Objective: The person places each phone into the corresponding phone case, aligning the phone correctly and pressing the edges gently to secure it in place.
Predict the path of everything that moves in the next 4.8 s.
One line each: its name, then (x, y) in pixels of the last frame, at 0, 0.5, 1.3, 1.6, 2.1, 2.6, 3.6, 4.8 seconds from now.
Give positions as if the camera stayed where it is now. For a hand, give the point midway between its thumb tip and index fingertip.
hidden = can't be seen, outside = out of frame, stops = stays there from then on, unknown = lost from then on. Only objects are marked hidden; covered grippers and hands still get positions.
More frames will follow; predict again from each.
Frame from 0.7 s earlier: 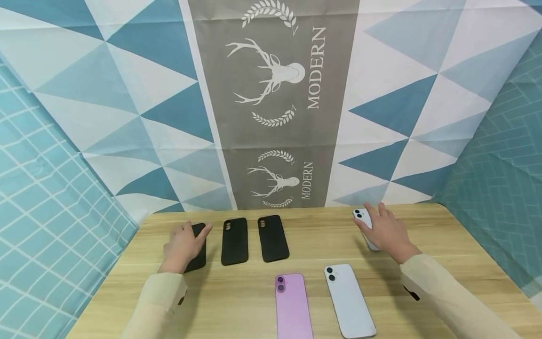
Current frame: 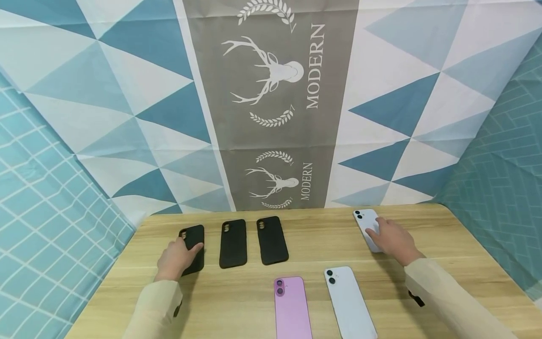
black phone case: (193, 247) (193, 246) (194, 246) (195, 247) (194, 245) (194, 247) (198, 246) (208, 239)
left hand: (184, 246) (184, 253) (183, 253) (182, 254) (177, 253) (174, 259) (172, 254) (185, 248)
right hand: (372, 228) (376, 236) (371, 243) (372, 241) (374, 237) (384, 234) (388, 232) (378, 230)

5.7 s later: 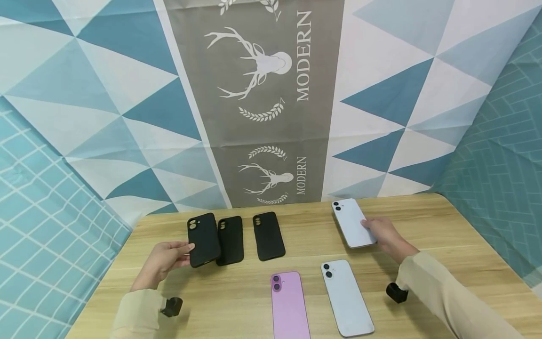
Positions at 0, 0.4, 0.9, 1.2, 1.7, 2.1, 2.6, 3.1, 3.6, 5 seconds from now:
black phone case: (204, 239) (205, 241) (207, 241) (207, 242) (209, 242) (211, 242) (213, 242) (216, 240) (220, 240) (232, 240)
pale blue phone: (353, 223) (350, 223) (347, 224) (345, 225) (343, 226) (342, 226) (338, 226) (336, 227) (335, 228) (331, 229)
left hand: (184, 248) (185, 249) (187, 250) (187, 250) (189, 250) (191, 250) (193, 250) (196, 249) (201, 249) (213, 248)
right hand: (362, 223) (357, 224) (354, 225) (352, 225) (349, 226) (348, 226) (344, 227) (342, 227) (341, 228) (336, 231)

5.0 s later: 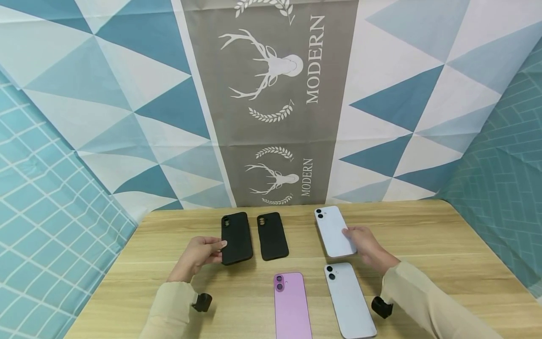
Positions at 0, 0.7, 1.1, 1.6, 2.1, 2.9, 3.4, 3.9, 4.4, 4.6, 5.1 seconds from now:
black phone case: (237, 238) (241, 238) (245, 237) (252, 235) (258, 234) (262, 233) (269, 233) (274, 234) (281, 233) (284, 233) (290, 233)
pale blue phone: (335, 232) (333, 232) (331, 233) (330, 233) (328, 233) (324, 234) (322, 234) (319, 235) stops
left hand: (218, 245) (223, 244) (227, 243) (233, 241) (239, 240) (245, 240) (252, 239) (257, 239) (263, 238) (266, 238) (273, 239)
right hand: (341, 233) (338, 234) (337, 234) (335, 235) (333, 235) (329, 235) (327, 235) (325, 236) (323, 236) stops

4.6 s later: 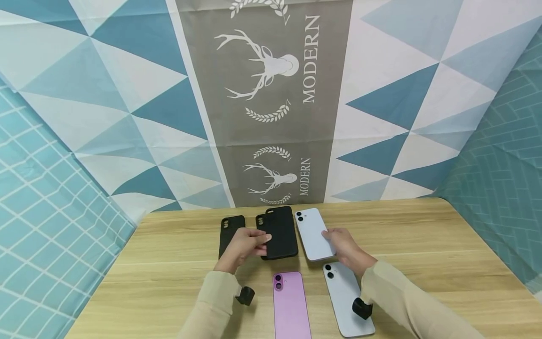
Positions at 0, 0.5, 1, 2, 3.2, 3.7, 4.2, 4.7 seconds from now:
black phone case: (282, 233) (288, 233) (295, 233) (300, 232) (305, 232) stops
pale blue phone: (315, 234) (314, 233) (317, 234) (319, 234) (322, 237) (326, 244) (311, 234) (307, 233)
left hand: (265, 238) (272, 238) (277, 239) (284, 237) (289, 238) stops
right hand: (321, 235) (318, 234) (316, 235) (315, 233) (315, 233) (315, 234) (317, 229) (309, 229)

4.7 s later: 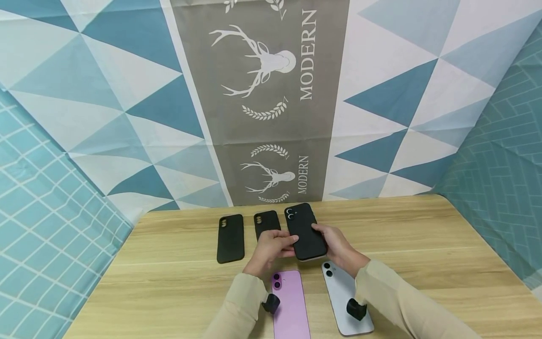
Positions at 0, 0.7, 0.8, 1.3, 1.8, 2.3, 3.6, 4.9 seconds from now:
black phone case: (306, 232) (304, 231) (303, 230) (307, 233) (306, 241) (304, 242) (291, 221) (292, 219)
pale blue phone: (306, 232) (304, 231) (303, 230) (307, 233) (306, 241) (304, 242) (291, 221) (292, 219)
left hand: (291, 239) (290, 238) (290, 238) (276, 223) (276, 229) (277, 234) (263, 226) (287, 231)
right hand: (307, 228) (305, 231) (305, 230) (310, 228) (307, 235) (306, 236) (315, 236) (307, 232)

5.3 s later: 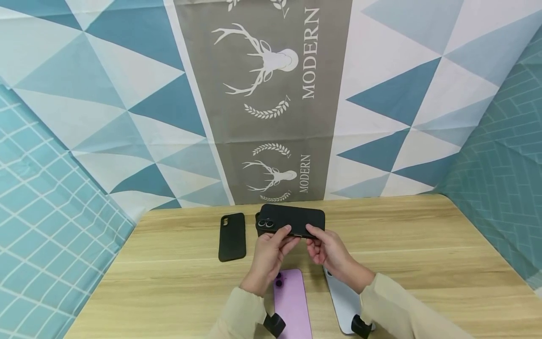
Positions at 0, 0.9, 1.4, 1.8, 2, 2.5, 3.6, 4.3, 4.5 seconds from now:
black phone case: (291, 220) (291, 231) (302, 241) (310, 256) (310, 255) (304, 245) (301, 227) (286, 221) (283, 222)
pale blue phone: (291, 220) (291, 231) (302, 241) (310, 256) (310, 255) (304, 245) (302, 230) (286, 224) (283, 224)
left hand: (287, 230) (279, 239) (286, 245) (293, 255) (294, 255) (289, 242) (278, 244) (298, 229) (297, 230)
right hand: (305, 236) (312, 221) (304, 224) (301, 228) (303, 228) (312, 219) (326, 225) (309, 227) (308, 229)

